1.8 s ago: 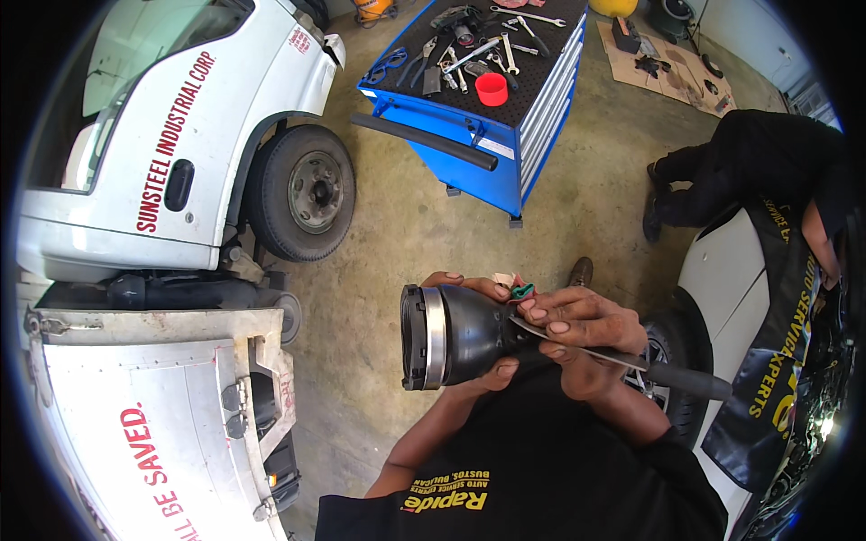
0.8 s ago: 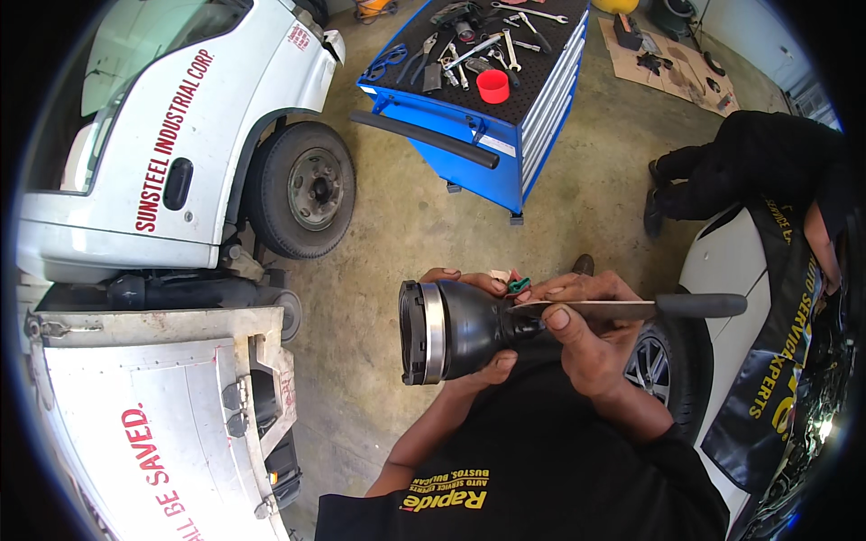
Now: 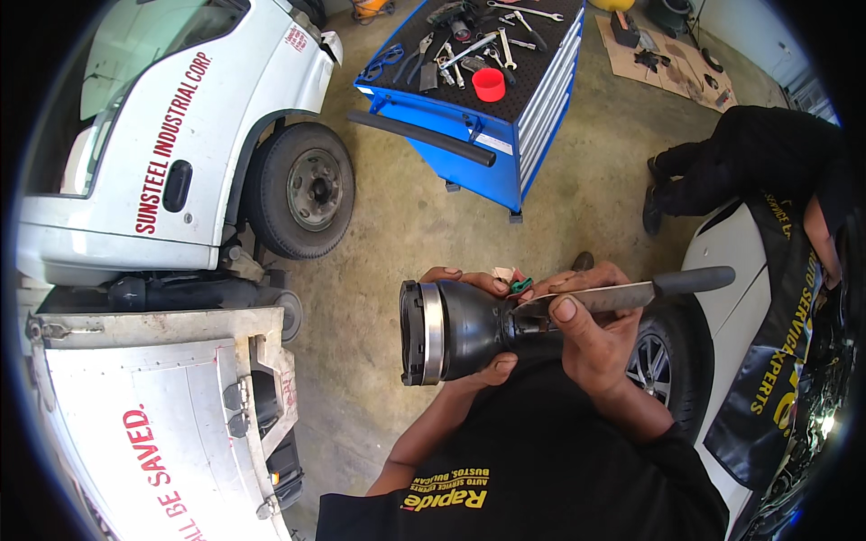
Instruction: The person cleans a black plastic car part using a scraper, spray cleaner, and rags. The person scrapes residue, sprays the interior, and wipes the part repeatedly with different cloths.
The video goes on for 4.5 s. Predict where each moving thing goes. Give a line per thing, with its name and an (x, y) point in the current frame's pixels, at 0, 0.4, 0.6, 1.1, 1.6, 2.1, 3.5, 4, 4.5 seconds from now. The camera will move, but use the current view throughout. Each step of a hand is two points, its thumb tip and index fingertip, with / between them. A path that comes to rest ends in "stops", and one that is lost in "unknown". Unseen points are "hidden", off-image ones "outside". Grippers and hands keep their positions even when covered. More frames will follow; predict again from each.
black plastic elbow pipe with metal clamp: (459, 331) (463, 340) (465, 340) (471, 336) (469, 316) (482, 295) (475, 289) (481, 293) (483, 291)
black-handled scraper knife: (643, 291) (648, 312) (652, 317) (661, 328) (657, 301) (667, 300) (664, 300) (647, 317) (648, 314)
green, pink and beige rag: (513, 281) (516, 287) (520, 291) (527, 291) (531, 280) (539, 275) (545, 358) (539, 371) (541, 368)
left hand: (519, 364)/(446, 271) (525, 370)/(449, 276) (527, 371)/(453, 276) (530, 369)/(459, 271) (515, 378)/(458, 261) (483, 322)/(474, 280) (415, 301)/(526, 264) (427, 288)/(525, 268) (427, 289)/(523, 266)
right hand: (551, 305)/(556, 290) (553, 318)/(562, 304) (555, 324)/(564, 312) (558, 335)/(566, 320) (568, 316)/(571, 307) (571, 309)/(578, 298) (580, 310)/(582, 292) (548, 316)/(549, 300) (555, 309)/(556, 293)

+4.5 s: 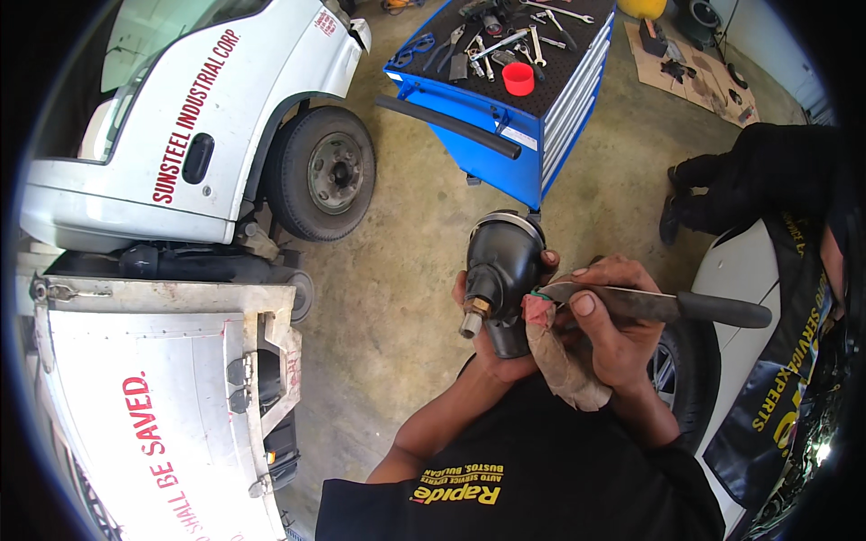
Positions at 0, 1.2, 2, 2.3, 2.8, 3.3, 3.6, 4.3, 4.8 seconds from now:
black plastic elbow pipe with metal clamp: (503, 276) (436, 210) (598, 45) (648, 20) outside outside (730, 3) (749, 17) (759, 64)
black-handled scraper knife: (667, 306) (567, 68) (524, 34) (524, 34) (524, 34) hidden hidden hidden hidden
green, pink and beige rag: (559, 354) hidden hidden (697, 78) (690, 5) (721, 8) (745, 23) (755, 41) (760, 62)
left hand: (448, 270)/(545, 254) (465, 208)/(423, 202) (594, 36)/(608, 51) (646, 10)/(656, 24) outside/(681, 2) outside (746, 19)/(729, 0) (751, 24)/(751, 14) (754, 63)/(764, 63)
right hand: (576, 295)/(578, 279) (567, 84)/(581, 85) (636, 80)/(621, 75) (702, 71)/(692, 70) (691, 2)/(688, 2) (723, 8)/(726, 9) (749, 25)/(743, 23) (758, 42)/(756, 43) (764, 66)/(762, 66)

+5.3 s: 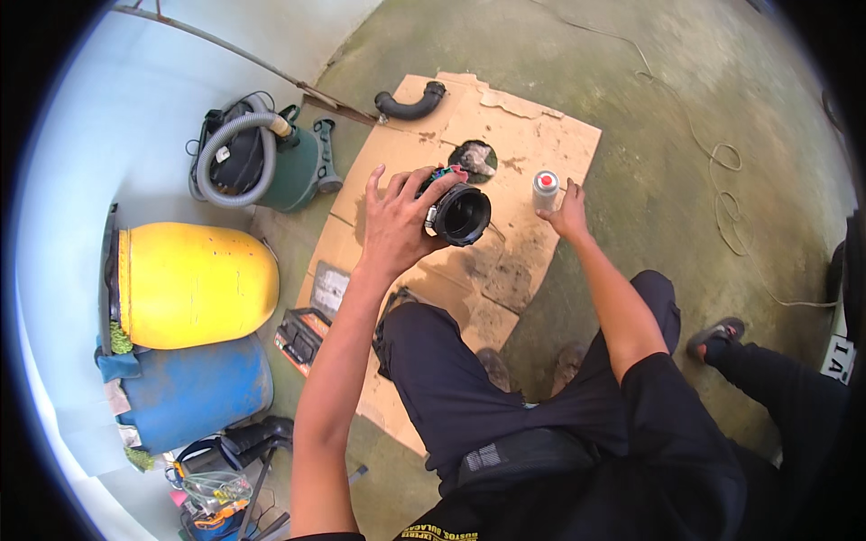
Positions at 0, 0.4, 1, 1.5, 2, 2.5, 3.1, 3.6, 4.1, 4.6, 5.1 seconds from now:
black plastic elbow pipe with metal clamp: (457, 212) (423, 202) (431, 165) (429, 132) (429, 117) (446, 122) (464, 135) (483, 140) (481, 155) stops
green, pink and beige rag: (449, 174) (413, 169) (422, 129) (423, 92) (422, 73) (452, 78) (498, 105) (485, 106) (484, 119) (492, 119) (496, 136)
aerosol spray can with red nozzle: (545, 192) (535, 190) (566, 237) (567, 233) (580, 232) (606, 253) (613, 260) (609, 252) (615, 260) (610, 274) (610, 275)
left hand: (453, 235)/(458, 177) (421, 222)/(424, 171) (417, 182)/(436, 134) (409, 146)/(442, 97) (407, 130)/(439, 79) (445, 144)/(452, 81) (486, 161)/(470, 95) (496, 178)/(487, 112) (476, 179)/(481, 121) (482, 173)/(476, 116) (490, 181)/(472, 129)
right hand: (543, 206)/(572, 174) (524, 170)/(549, 142) (533, 232)/(517, 193) (527, 219)/(499, 195) (525, 216)/(505, 192) (551, 236)/(524, 204) (568, 255)/(550, 214) (573, 242)/(558, 198) (582, 247)/(561, 205) (578, 262)/(563, 218) (578, 271)/(566, 223)

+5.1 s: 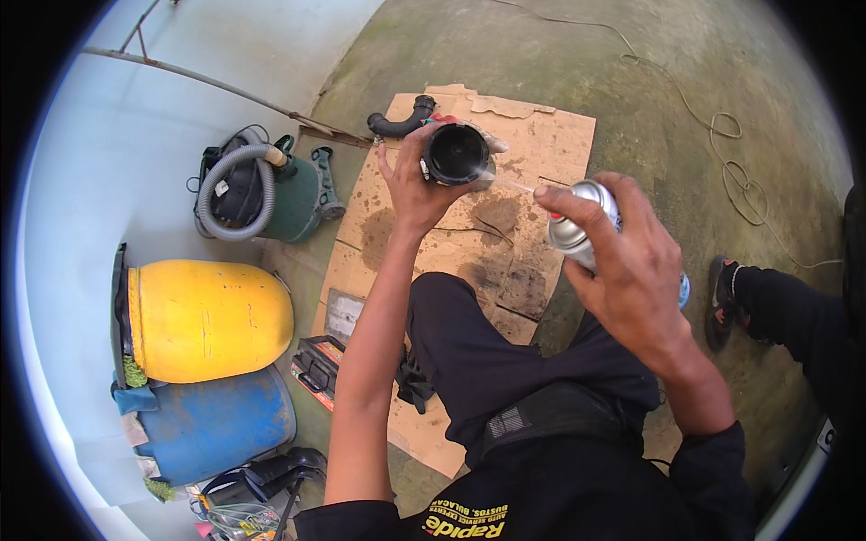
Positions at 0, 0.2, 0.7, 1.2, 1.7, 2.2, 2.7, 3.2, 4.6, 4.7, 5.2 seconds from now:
black plastic elbow pipe with metal clamp: (456, 153) (463, 164) (450, 160) (399, 204) (445, 219) (440, 210) (453, 217) (457, 213) (445, 208) (434, 217) (432, 204)
green, pink and beige rag: (474, 131) (473, 135) (483, 152) (436, 183) (486, 212) (463, 212) (532, 169) (513, 176) (522, 243) (506, 251) (508, 256)
aerosol spray can with red nozzle: (609, 243) (608, 246) (576, 218) (547, 188) (549, 195) stops
left hand: (477, 180)/(447, 128) (477, 186)/(450, 132) (467, 178)/(436, 133) (431, 206)/(396, 189) (453, 218)/(447, 197) (448, 208)/(452, 192) (438, 209)/(451, 191) (432, 215)/(460, 182) (452, 207)/(435, 191) (438, 204)/(423, 191) (392, 198)/(423, 172)
right hand: (577, 252)/(546, 192) (578, 256)/(542, 198) (567, 225)/(554, 160) (539, 200)/(542, 167) (495, 195)/(492, 191) (466, 233)/(475, 200) (539, 171)/(542, 158) (520, 190)/(508, 184) (488, 258)/(478, 221) (488, 258)/(479, 216) (503, 275)/(485, 274)

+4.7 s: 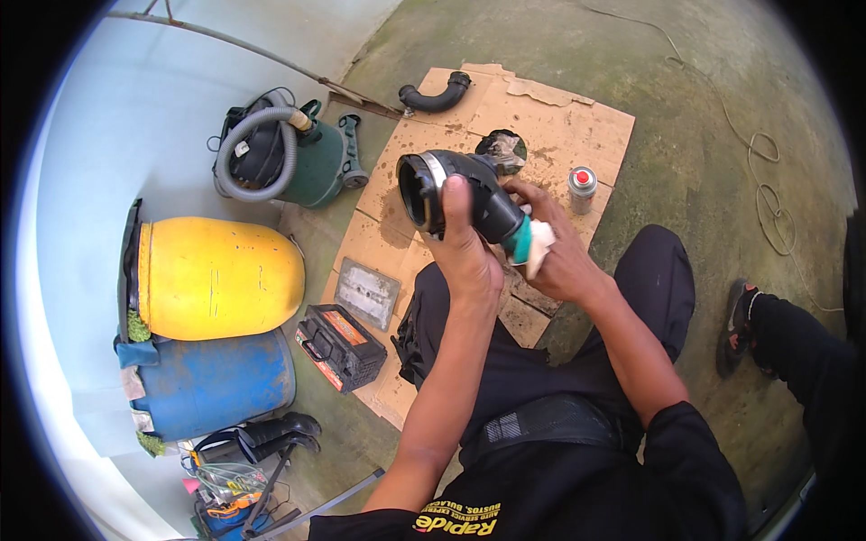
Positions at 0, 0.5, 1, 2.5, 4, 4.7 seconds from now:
black plastic elbow pipe with metal clamp: (457, 195) (458, 181) (425, 181) (458, 187) hidden hidden
green, pink and beige rag: (530, 241) (532, 246) (569, 182) (514, 214) hidden hidden
left hand: (463, 181)/(450, 167) (415, 169)/(451, 146) (375, 180)/(410, 157) (427, 169)/(459, 167) unknown
right hand: (511, 246)/(506, 200) (524, 266)/(505, 262) (581, 179)/(590, 156) (520, 234)/(502, 209) unknown

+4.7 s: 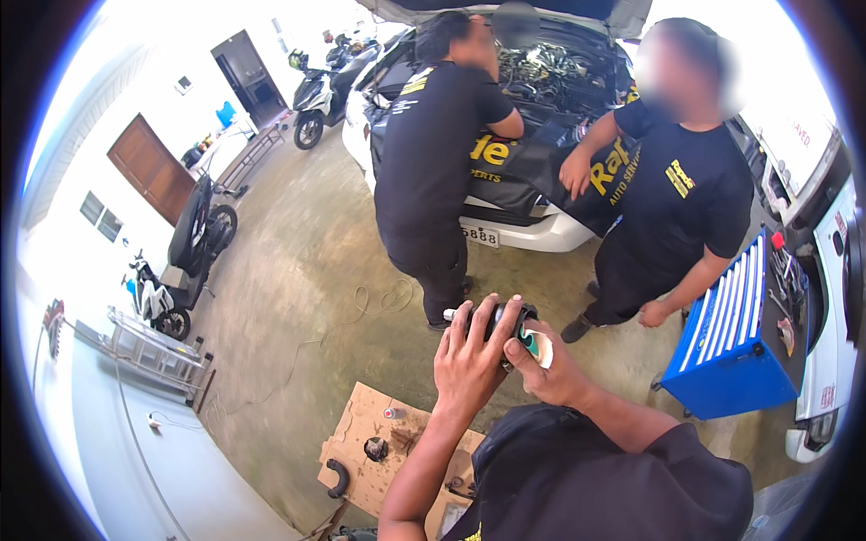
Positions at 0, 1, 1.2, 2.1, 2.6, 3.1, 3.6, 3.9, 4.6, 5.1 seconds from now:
black plastic elbow pipe with metal clamp: (494, 325) (708, 316) (725, 324) (733, 321) (749, 304) (777, 312) (775, 308) (774, 321) (780, 313) (780, 312)
green, pink and beige rag: (536, 346) (731, 338) (764, 331) (789, 380) (790, 359) (774, 340) stops
stained pink, yellow and beige rag: (786, 334) (786, 334) (786, 334) (786, 334) (786, 334) (784, 325) (811, 303) (784, 296) (787, 289) (793, 294)
left hand: (502, 345)/(515, 302) (710, 339)/(706, 287) (725, 344)/(725, 300) (729, 340)/(740, 305) (750, 323)/(752, 289) (778, 330)/(777, 296) (785, 324)/(773, 303) (782, 307)/(766, 318) (782, 295)/(773, 310) (784, 295)/(773, 302)
right hand: (506, 345)/(506, 345) (766, 334)/(744, 319) (782, 334)/(765, 311) (798, 369)/(807, 366) (803, 347)/(803, 350) (780, 335)/(782, 326) (813, 314)/(807, 310) (785, 308)/(781, 301) (785, 296)/(782, 292) (788, 299)/(788, 293)

